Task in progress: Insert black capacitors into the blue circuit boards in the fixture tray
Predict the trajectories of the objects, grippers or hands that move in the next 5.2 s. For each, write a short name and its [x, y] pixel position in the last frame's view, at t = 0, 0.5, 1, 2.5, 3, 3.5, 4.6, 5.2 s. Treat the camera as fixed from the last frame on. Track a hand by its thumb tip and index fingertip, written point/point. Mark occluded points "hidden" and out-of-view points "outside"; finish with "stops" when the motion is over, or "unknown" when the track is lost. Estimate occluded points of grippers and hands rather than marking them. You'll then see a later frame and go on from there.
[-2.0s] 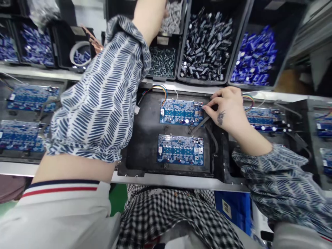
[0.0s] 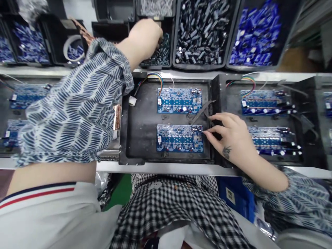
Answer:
bunch of copper strips: [85, 33] [85, 33] [85, 33] [85, 33] [85, 33] [85, 33] [83, 17] [182, 68]
left hand: [157, 49]/[157, 44] [172, 51]/[176, 54] [194, 123]/[198, 127] [187, 121]/[187, 120] [184, 116]/[184, 122] [146, 65]/[147, 57] [77, 23]/[74, 17] [168, 76]/[168, 86]
right hand: [204, 131]/[206, 135] [203, 131]/[205, 136] [200, 132]/[200, 135] [200, 93]/[203, 94] [199, 96]/[197, 93] [204, 118]/[204, 117] [204, 130]/[202, 134] [203, 130]/[206, 128]

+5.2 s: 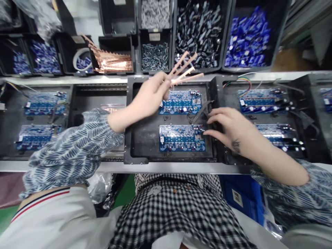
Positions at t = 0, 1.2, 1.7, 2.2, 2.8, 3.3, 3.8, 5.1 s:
bunch of copper strips: [180, 71] [160, 63] [169, 63] [156, 73] [163, 77] [170, 92] hidden hidden
copper strip: hidden hidden [191, 71] [174, 103] [179, 104] stops
left hand: [168, 79]/[168, 87] [156, 73]/[161, 77] [163, 78]/[169, 81] [153, 82]/[158, 79] [162, 91]/[167, 93] [167, 103]/[169, 108] [191, 79]/[198, 60] [195, 45]/[202, 40]
right hand: [203, 127]/[206, 125] [175, 100]/[174, 104] [175, 76]/[181, 69] [176, 106]/[175, 111] [181, 127]/[173, 128] [179, 134]/[171, 131] [190, 127]/[186, 128] [191, 123]/[190, 125]

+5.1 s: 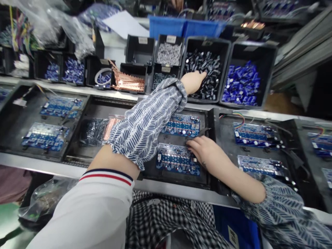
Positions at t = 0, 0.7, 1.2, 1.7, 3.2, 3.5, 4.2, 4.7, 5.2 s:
handful of black capacitors: [202, 74] [193, 60] [180, 136] [177, 146] [178, 150] [181, 151] [180, 152] [179, 151] [179, 150]
black capacitor: hidden hidden hidden [202, 126] [197, 132] [196, 132] [195, 132] [195, 132] hidden
black capacitor: hidden hidden hidden hidden hidden hidden [195, 141] [200, 129] hidden
left hand: [199, 81]/[205, 77] [197, 66]/[200, 66] [188, 125]/[186, 128] [185, 139]/[184, 140] [184, 145]/[191, 148] [189, 143]/[188, 150] [188, 152]/[191, 151] [186, 143]/[189, 148] [192, 137]/[185, 147]
right hand: [189, 146]/[188, 147] [196, 105]/[198, 104] [189, 143]/[189, 133] [202, 129]/[200, 126] [198, 134]/[198, 132] [196, 134]/[197, 135] [196, 140]/[196, 139] [200, 128]/[201, 129] [191, 141]/[191, 133]

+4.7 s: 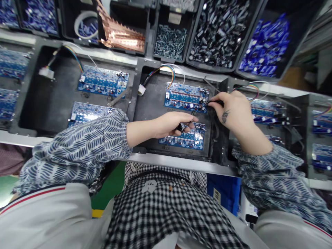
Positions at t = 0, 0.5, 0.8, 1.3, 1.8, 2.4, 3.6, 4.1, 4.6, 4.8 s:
handful of black capacitors: [185, 126] [184, 124] [185, 128] [183, 157] [187, 154] [184, 155] [181, 157] [188, 164] [186, 163] [186, 169]
black capacitor: hidden [200, 111] [211, 108] [208, 107] [207, 109] [207, 108] hidden hidden hidden hidden
left hand: [193, 118]/[196, 123] [201, 110]/[192, 122] [198, 124]/[197, 125] [195, 151]/[199, 148] [197, 133]/[199, 150] [193, 142]/[194, 146] [196, 141]/[192, 150] [191, 158]/[198, 158] [191, 150]/[193, 159] [195, 160]/[195, 164]
right hand: [208, 102]/[207, 103] [198, 115]/[198, 106] [208, 111]/[208, 110] [206, 106]/[207, 107] [202, 107]/[208, 110] [198, 111]/[211, 113] [197, 138]/[193, 128] [201, 137]/[198, 136] [196, 155]/[192, 145] [199, 159]/[195, 156]

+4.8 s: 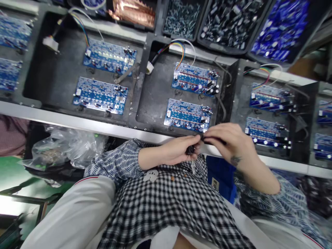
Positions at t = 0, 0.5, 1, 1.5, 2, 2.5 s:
handful of black capacitors: [191, 149] [200, 148] [199, 149] [204, 90] [214, 73] [253, 79]
black capacitor: [202, 136] [203, 128] [204, 125] hidden hidden hidden
black capacitor: hidden hidden [203, 148] [208, 123] hidden hidden
left hand: [201, 140]/[201, 143] [204, 147]/[207, 147] [206, 143]/[197, 148] [206, 101]/[218, 90] [212, 76]/[217, 70] [256, 91]/[246, 81]
right hand: [205, 139]/[201, 137] [203, 129]/[204, 131] [203, 153]/[200, 147] [209, 122]/[207, 123] [203, 124]/[204, 118] [220, 129]/[215, 125]

